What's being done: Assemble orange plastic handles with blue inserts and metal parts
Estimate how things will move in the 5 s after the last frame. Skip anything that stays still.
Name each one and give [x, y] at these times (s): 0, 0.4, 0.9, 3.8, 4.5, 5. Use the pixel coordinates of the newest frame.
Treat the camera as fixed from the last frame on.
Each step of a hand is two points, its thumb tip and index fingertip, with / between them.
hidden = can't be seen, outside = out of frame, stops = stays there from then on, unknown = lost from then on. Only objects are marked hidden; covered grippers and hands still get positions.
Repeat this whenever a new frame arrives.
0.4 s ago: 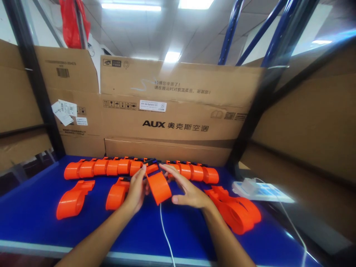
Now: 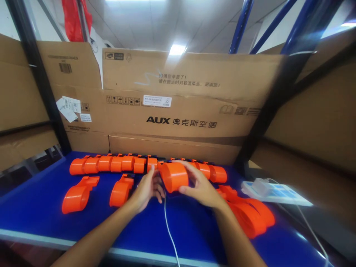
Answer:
orange plastic handle: [173, 177] [166, 180] [137, 188] [106, 196] stops
orange plastic handle: [78, 196] [78, 196] [83, 202] [143, 179] [144, 189] [153, 190]
small metal blade: hidden [140, 185] hidden hidden [155, 175] [174, 163]
left hand: [156, 167]/[167, 174] [104, 163]/[101, 159] [90, 184]/[82, 175] [144, 157]/[142, 163] [150, 163]/[151, 165] [156, 164]/[156, 163]
right hand: [178, 187]/[175, 160] [178, 186]/[169, 166] [137, 198]/[139, 180] [149, 192]/[146, 189] [157, 178]/[156, 179] [173, 164]/[173, 164]

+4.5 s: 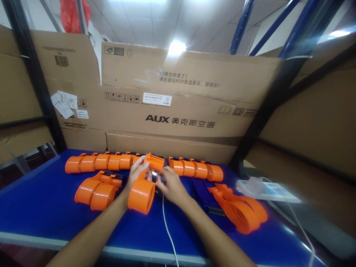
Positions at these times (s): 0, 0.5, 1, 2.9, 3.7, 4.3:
orange plastic handle: [144, 188] [152, 189] [154, 189] [139, 173] [150, 184] [158, 191]
small metal blade: [155, 174] [173, 162] [175, 162] [140, 151] hidden hidden
small dark plastic insert: hidden hidden hidden hidden [170, 160] [163, 165]
left hand: [149, 162]/[150, 164] [156, 163]/[155, 162] [156, 163]/[156, 162] [139, 154]/[144, 158] unknown
right hand: [156, 177]/[155, 178] [172, 163]/[173, 163] [173, 163]/[174, 163] [160, 181]/[158, 180] [171, 165]/[172, 159] [168, 169]/[166, 162]

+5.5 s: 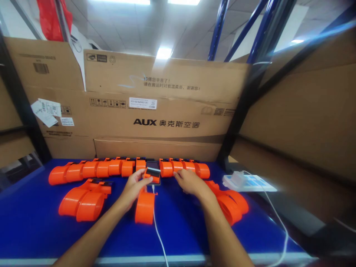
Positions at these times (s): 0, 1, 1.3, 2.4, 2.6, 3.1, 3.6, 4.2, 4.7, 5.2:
orange plastic handle: [146, 201] [143, 196] [142, 194] [147, 196] [147, 197] [145, 200] [146, 202] [144, 203] [142, 190] [142, 189]
small dark plastic insert: [153, 172] [148, 167] [145, 165] [147, 167] [147, 167] [151, 169] [150, 173] [148, 174] hidden hidden
left hand: [153, 177]/[152, 170] [149, 173]/[147, 168] [146, 170]/[145, 165] [148, 171]/[147, 166] [148, 172]/[147, 166] [150, 174]/[148, 164] [154, 175]/[157, 169] [153, 177]/[155, 170] [137, 163]/[144, 165] [137, 163]/[143, 163]
right hand: [175, 174]/[176, 181] [156, 196]/[157, 187] [159, 180]/[162, 181] [156, 175]/[156, 178] [155, 176]/[156, 178] [161, 166]/[158, 158] [154, 171]/[156, 168] [153, 171]/[158, 170] [179, 175]/[186, 174] [182, 184]/[183, 181]

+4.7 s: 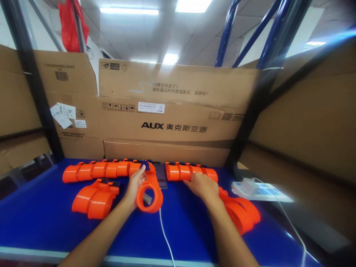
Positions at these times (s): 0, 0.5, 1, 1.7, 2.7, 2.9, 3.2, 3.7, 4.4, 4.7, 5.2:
orange plastic handle: [149, 192] [149, 192] [149, 192] [149, 192] [150, 195] [151, 196] [158, 191] [163, 189] [158, 186] [148, 175] [148, 175]
blue plastic side insert: hidden hidden hidden hidden [169, 176] [169, 177] [170, 177] [166, 173] [166, 178] [164, 179] [162, 181]
left hand: [145, 166]/[151, 167] [145, 165]/[151, 166] [145, 166]/[151, 167] [145, 166]/[150, 167] [148, 169]/[152, 167] [149, 170]/[151, 167] [150, 171]/[149, 166] [155, 175]/[149, 167] stops
right hand: [186, 179]/[193, 179] [189, 189]/[189, 186] [178, 194]/[178, 192] [171, 196]/[176, 193] [173, 168]/[170, 164] unknown

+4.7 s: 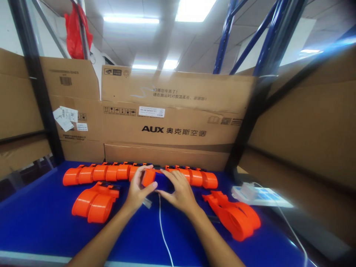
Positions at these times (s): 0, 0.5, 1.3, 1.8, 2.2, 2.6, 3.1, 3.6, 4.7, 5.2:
orange plastic handle: [149, 178] [148, 178] [148, 178] [159, 182] [130, 192] [126, 196] [121, 200] stops
orange plastic handle: [233, 218] [233, 218] [233, 218] [233, 218] [233, 218] [233, 218] [226, 215] [195, 184] [148, 197] [147, 199]
small metal blade: [147, 202] [147, 202] [147, 202] [147, 202] [147, 202] [147, 202] [147, 202] hidden hidden [163, 174]
small dark plastic insert: hidden hidden hidden [168, 159] [141, 175] [133, 184] [133, 184] [134, 185] hidden hidden
blue plastic side insert: [164, 183] [162, 185] [162, 184] [171, 172] hidden hidden hidden hidden hidden hidden
left hand: [156, 182]/[149, 168] [156, 181]/[147, 171] [155, 179]/[148, 168] [162, 191]/[157, 170] [131, 194]/[130, 180] [130, 197]/[125, 190] [154, 195]/[156, 184] [166, 188]/[167, 182] [144, 175]/[152, 187] [146, 175]/[152, 187]
right hand: [160, 190]/[162, 169] [159, 190]/[160, 171] [158, 191]/[161, 171] [173, 174]/[164, 182] [168, 176]/[165, 184] [174, 176]/[174, 179] [220, 207]/[220, 208] [192, 183]/[192, 182] [154, 198]/[153, 194] [167, 174]/[168, 171]

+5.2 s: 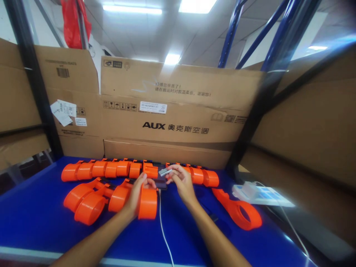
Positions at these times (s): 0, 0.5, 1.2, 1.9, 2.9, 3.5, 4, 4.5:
orange plastic handle: [149, 197] [150, 200] [149, 201] [148, 200] [159, 202] [157, 205] [159, 208] [140, 199]
small metal blade: [165, 171] [167, 172] [166, 169] [169, 170] [166, 169] [161, 171] [157, 174] [144, 167]
left hand: [147, 172]/[152, 184] [151, 175]/[153, 184] [150, 173]/[154, 185] [149, 173]/[154, 184] [154, 177]/[155, 178] [154, 178]/[157, 180] [158, 182]/[160, 177] [138, 171]/[148, 182]
right hand: [168, 171]/[169, 169] [164, 173]/[169, 163] [168, 171]/[167, 165] [168, 170]/[167, 167] [167, 170]/[165, 161] [165, 175]/[166, 160] [163, 178]/[162, 164] [161, 185]/[160, 183]

